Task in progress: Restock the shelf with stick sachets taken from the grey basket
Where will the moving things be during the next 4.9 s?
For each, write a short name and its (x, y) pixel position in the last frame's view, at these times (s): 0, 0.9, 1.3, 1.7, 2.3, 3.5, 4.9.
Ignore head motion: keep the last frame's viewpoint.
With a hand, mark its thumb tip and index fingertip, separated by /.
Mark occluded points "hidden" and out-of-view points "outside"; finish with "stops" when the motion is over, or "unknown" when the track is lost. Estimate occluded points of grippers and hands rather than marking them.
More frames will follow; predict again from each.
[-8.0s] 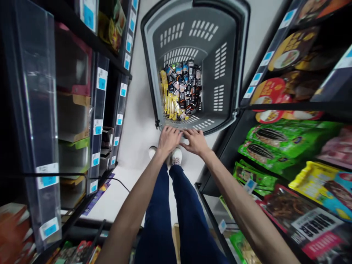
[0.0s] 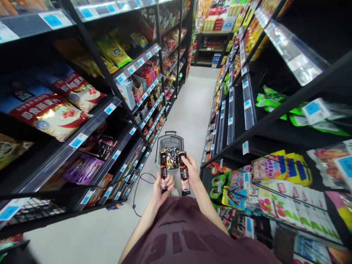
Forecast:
bunch of black stick sachets: (176, 172) (178, 177) (178, 176) (176, 178) (174, 179) (164, 172) (168, 173)
right hand: (182, 158)/(181, 156) (176, 159)/(175, 160) (176, 160)/(177, 159) (177, 162)/(179, 157) (175, 162)/(176, 161) (169, 170)/(168, 168) (174, 164)/(170, 166)

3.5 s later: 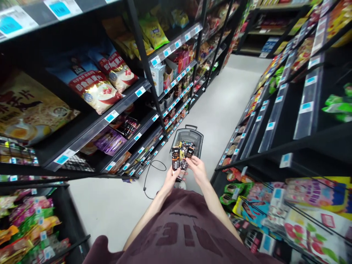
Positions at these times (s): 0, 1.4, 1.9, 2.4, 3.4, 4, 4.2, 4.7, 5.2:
bunch of black stick sachets: (182, 160) (185, 162) (184, 168) (188, 159) (196, 160) stops
left hand: (181, 168)/(182, 165) (181, 174)/(174, 165) (179, 171)/(181, 168) (177, 160)/(177, 154) stops
right hand: (187, 159)/(186, 157) (194, 154)/(189, 156) (185, 159)/(187, 156) (183, 161)/(185, 162) (187, 159)/(193, 164) (190, 159)/(194, 163) (195, 159)/(195, 163) (200, 159)/(195, 164) (201, 159)/(197, 163)

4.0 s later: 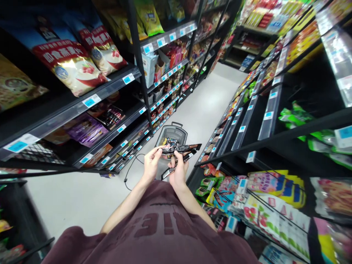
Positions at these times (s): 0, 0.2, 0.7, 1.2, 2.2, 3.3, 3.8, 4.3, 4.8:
bunch of black stick sachets: (180, 154) (180, 154) (179, 155) (181, 155) (174, 152) (175, 151) (175, 152) (175, 150) (175, 149)
right hand: (175, 151)/(179, 155) (180, 151)/(180, 155) (184, 152)/(180, 156) (186, 152)/(181, 156) (166, 153)/(171, 153) (170, 151)/(173, 152) (168, 152)/(171, 154) (170, 150)/(173, 154) (171, 149)/(173, 152)

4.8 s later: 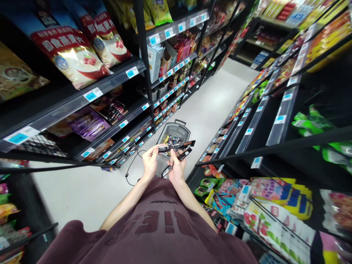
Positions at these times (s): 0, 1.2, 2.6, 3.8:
bunch of black stick sachets: (177, 150) (175, 152) (166, 150) (155, 153)
left hand: (158, 146)/(163, 144) (158, 147)/(162, 146) (162, 160)/(158, 160) (151, 161)/(152, 157)
right hand: (172, 150)/(174, 153) (176, 149)/(176, 153) (163, 154)/(163, 152) (150, 156)/(154, 158)

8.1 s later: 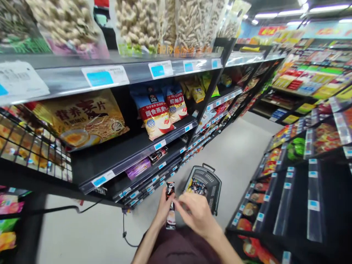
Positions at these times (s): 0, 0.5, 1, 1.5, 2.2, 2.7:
bunch of black stick sachets: (171, 205) (179, 201) (170, 201) (181, 197) (183, 193) (184, 192)
left hand: (173, 190)/(171, 183) (177, 191)/(179, 185) (169, 195)/(174, 194) (181, 205)/(180, 205) (185, 211)/(181, 220) (184, 213)/(183, 215)
right hand: (177, 204)/(179, 207) (183, 213)/(181, 220) (175, 218)/(175, 228) (183, 215)/(183, 229) (189, 209)/(186, 218) (190, 209)/(189, 215)

